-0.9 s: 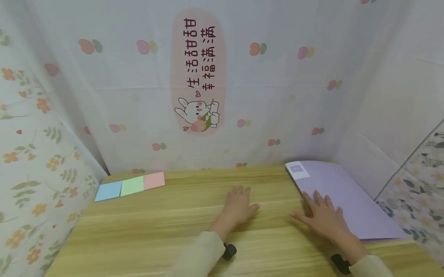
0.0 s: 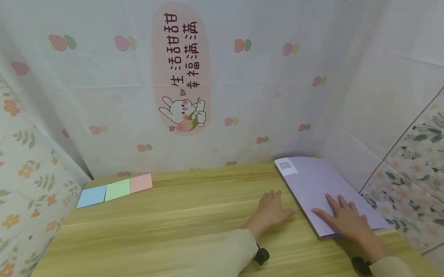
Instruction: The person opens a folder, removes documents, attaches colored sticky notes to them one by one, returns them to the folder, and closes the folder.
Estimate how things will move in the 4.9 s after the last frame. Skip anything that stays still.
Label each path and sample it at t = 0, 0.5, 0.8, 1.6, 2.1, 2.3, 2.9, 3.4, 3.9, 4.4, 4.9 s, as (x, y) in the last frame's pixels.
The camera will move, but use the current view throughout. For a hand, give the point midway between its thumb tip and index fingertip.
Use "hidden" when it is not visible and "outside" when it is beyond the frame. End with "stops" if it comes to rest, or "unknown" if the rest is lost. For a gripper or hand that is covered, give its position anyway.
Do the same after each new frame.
purple folder: (325, 193) (323, 194) (322, 194) (320, 197) (304, 200) (298, 202) (276, 206) (257, 207) (251, 208) (244, 208) (240, 208)
left hand: (290, 200) (310, 199) (321, 207) (314, 211) (298, 215) (291, 218) (265, 223) (240, 224) (230, 224) (229, 222) (244, 241)
right hand: (326, 202) (341, 202) (340, 202) (332, 207) (318, 212) (311, 214) (286, 219) (267, 223) (279, 198) (278, 197) (272, 204)

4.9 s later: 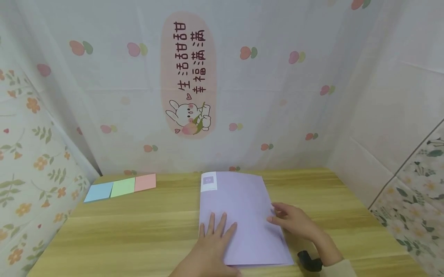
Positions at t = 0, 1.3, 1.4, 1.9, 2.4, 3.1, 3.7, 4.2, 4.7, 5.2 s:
purple folder: (239, 214) (235, 209) (227, 207) (213, 211) (210, 211) (206, 216) (221, 218) (224, 216) stops
stack of printed documents: hidden (251, 217) (251, 217) (251, 217) (251, 217) (251, 217) (264, 214) stops
left hand: (241, 248) (221, 230) (217, 229) (206, 232) (221, 236) (184, 249) (182, 247) (174, 243) (201, 222) (213, 222)
right hand: (272, 212) (253, 253) (253, 254) (255, 256) (253, 256) (259, 257) (277, 253) stops

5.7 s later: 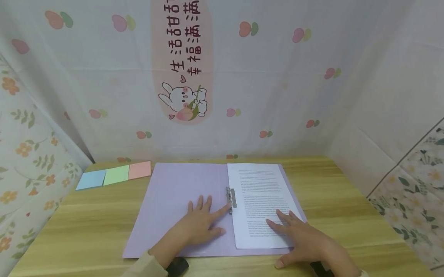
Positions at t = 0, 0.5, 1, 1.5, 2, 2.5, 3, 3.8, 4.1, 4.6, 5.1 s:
left hand: (230, 219) (233, 225) (235, 228) (234, 203) (227, 186) (228, 189) (219, 193) (231, 225) stops
right hand: (273, 244) (273, 244) (273, 244) (273, 244) (275, 246) (274, 246) (274, 245) (293, 198) (301, 194) (297, 195) (292, 204)

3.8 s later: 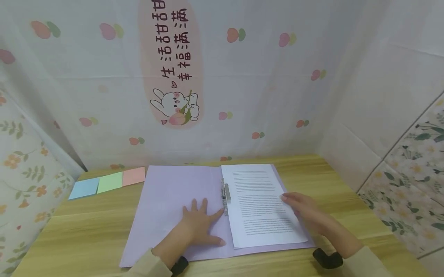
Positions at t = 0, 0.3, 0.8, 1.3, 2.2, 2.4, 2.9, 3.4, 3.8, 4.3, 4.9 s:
purple folder: (216, 206) (216, 206) (216, 206) (216, 206) (225, 210) (228, 211) (227, 215) (209, 209) (209, 209) (209, 209) (237, 212)
stack of printed documents: (258, 202) (258, 202) (261, 202) (262, 202) (279, 198) (276, 199) (267, 201) (259, 200) (250, 199) (219, 189) (195, 187)
right hand: (285, 197) (294, 193) (289, 194) (286, 202) (305, 199) (303, 200) (295, 202) (286, 201) (278, 201) (269, 203) (222, 241)

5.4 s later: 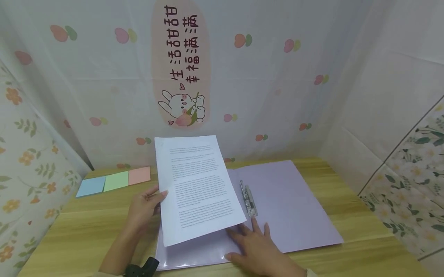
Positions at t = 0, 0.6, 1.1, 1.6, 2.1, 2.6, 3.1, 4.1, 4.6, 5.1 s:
purple folder: (243, 206) (270, 202) (280, 202) (287, 198) (290, 197) (295, 194) (300, 190) (319, 187) (325, 187) (326, 185)
stack of printed documents: (196, 189) (192, 191) (191, 195) (192, 200) (195, 210) (198, 212) (200, 211) (213, 211) (219, 212) (221, 213)
left hand: (166, 190) (163, 193) (162, 196) (163, 201) (167, 208) (171, 210) (173, 209) (183, 208) (189, 208) (190, 209)
right hand: (227, 244) (260, 238) (265, 231) (263, 230) (267, 230) (266, 225) (274, 219) (295, 213) (303, 213) (302, 212)

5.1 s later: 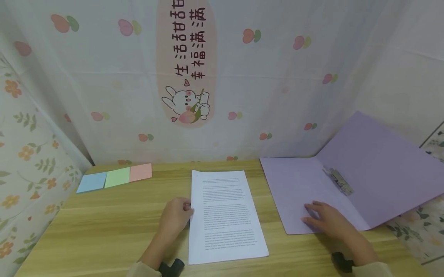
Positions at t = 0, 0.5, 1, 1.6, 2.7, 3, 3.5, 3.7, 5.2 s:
stack of printed documents: (224, 213) (225, 213) (224, 214) (226, 220) stops
pink sticky note pad: (141, 172) (141, 172) (141, 172) (141, 172) (141, 172) (146, 171) (146, 171) (148, 173) (153, 182)
right hand: (307, 214) (269, 207) (244, 218) (242, 229) unknown

